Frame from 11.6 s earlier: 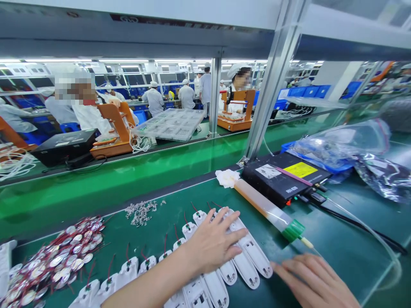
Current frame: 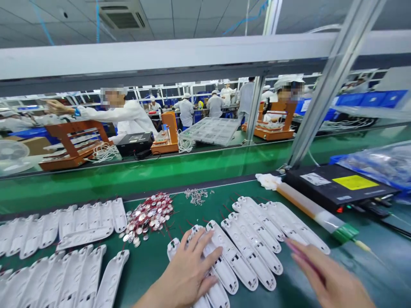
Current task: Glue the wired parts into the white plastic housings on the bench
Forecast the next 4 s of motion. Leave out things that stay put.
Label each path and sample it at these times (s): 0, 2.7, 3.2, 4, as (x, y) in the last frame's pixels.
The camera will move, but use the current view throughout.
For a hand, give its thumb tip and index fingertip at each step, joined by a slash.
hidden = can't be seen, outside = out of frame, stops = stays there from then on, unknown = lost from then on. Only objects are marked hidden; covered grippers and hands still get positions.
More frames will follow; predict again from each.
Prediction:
glue syringe with green cap: (315, 210) (324, 167) (327, 166) (379, 155)
crumpled white tissue: (268, 181) (280, 173) (272, 179) (275, 178)
left hand: (213, 277)/(223, 249) (282, 171)/(281, 165) (264, 176)/(266, 176) (261, 172)/(262, 169)

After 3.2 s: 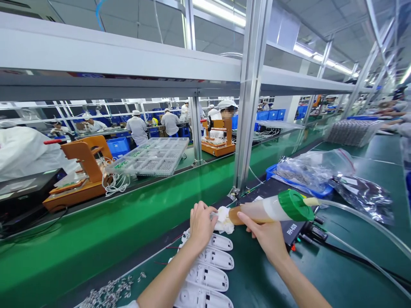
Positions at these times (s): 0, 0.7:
glue syringe with green cap: (270, 210) (323, 213)
left hand: (215, 215)/(217, 214) (210, 212)/(212, 207)
right hand: (239, 212)/(241, 211) (271, 199)/(271, 197)

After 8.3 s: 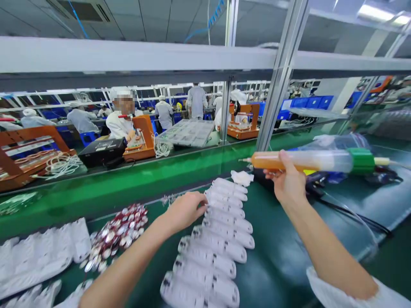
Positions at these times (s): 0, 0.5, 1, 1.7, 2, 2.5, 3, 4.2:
glue syringe with green cap: (311, 161) (267, 160) (262, 167) (259, 170) stops
left hand: (205, 209)/(207, 209) (221, 186)/(221, 179) stops
right hand: (279, 152)/(280, 158) (244, 164)/(246, 170) (239, 172)/(241, 173) (235, 174)/(239, 176) (235, 173)/(239, 175) (235, 175)/(237, 174) (234, 176)/(237, 173) (236, 174)/(239, 176)

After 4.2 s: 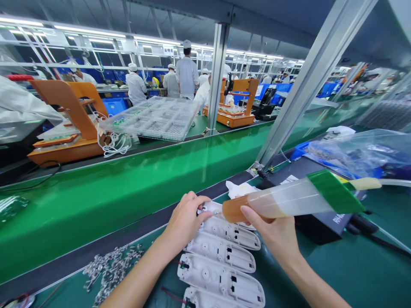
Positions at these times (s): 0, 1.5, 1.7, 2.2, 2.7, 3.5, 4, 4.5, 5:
glue syringe with green cap: (289, 199) hidden (301, 211) (295, 211) (293, 204) (297, 206) (295, 202) (307, 218) (287, 225)
white plastic housing: (229, 232) (227, 232) (226, 231) (225, 232) (225, 230) (225, 231) (226, 232) (218, 229) (218, 229)
left hand: (208, 211)/(211, 202) (204, 227)/(207, 210) (205, 226)/(209, 212) (206, 226)/(209, 214) (205, 226)/(209, 214) (204, 226)/(208, 213) (205, 226)/(209, 213) (199, 250)/(201, 225) (200, 254)/(202, 230)

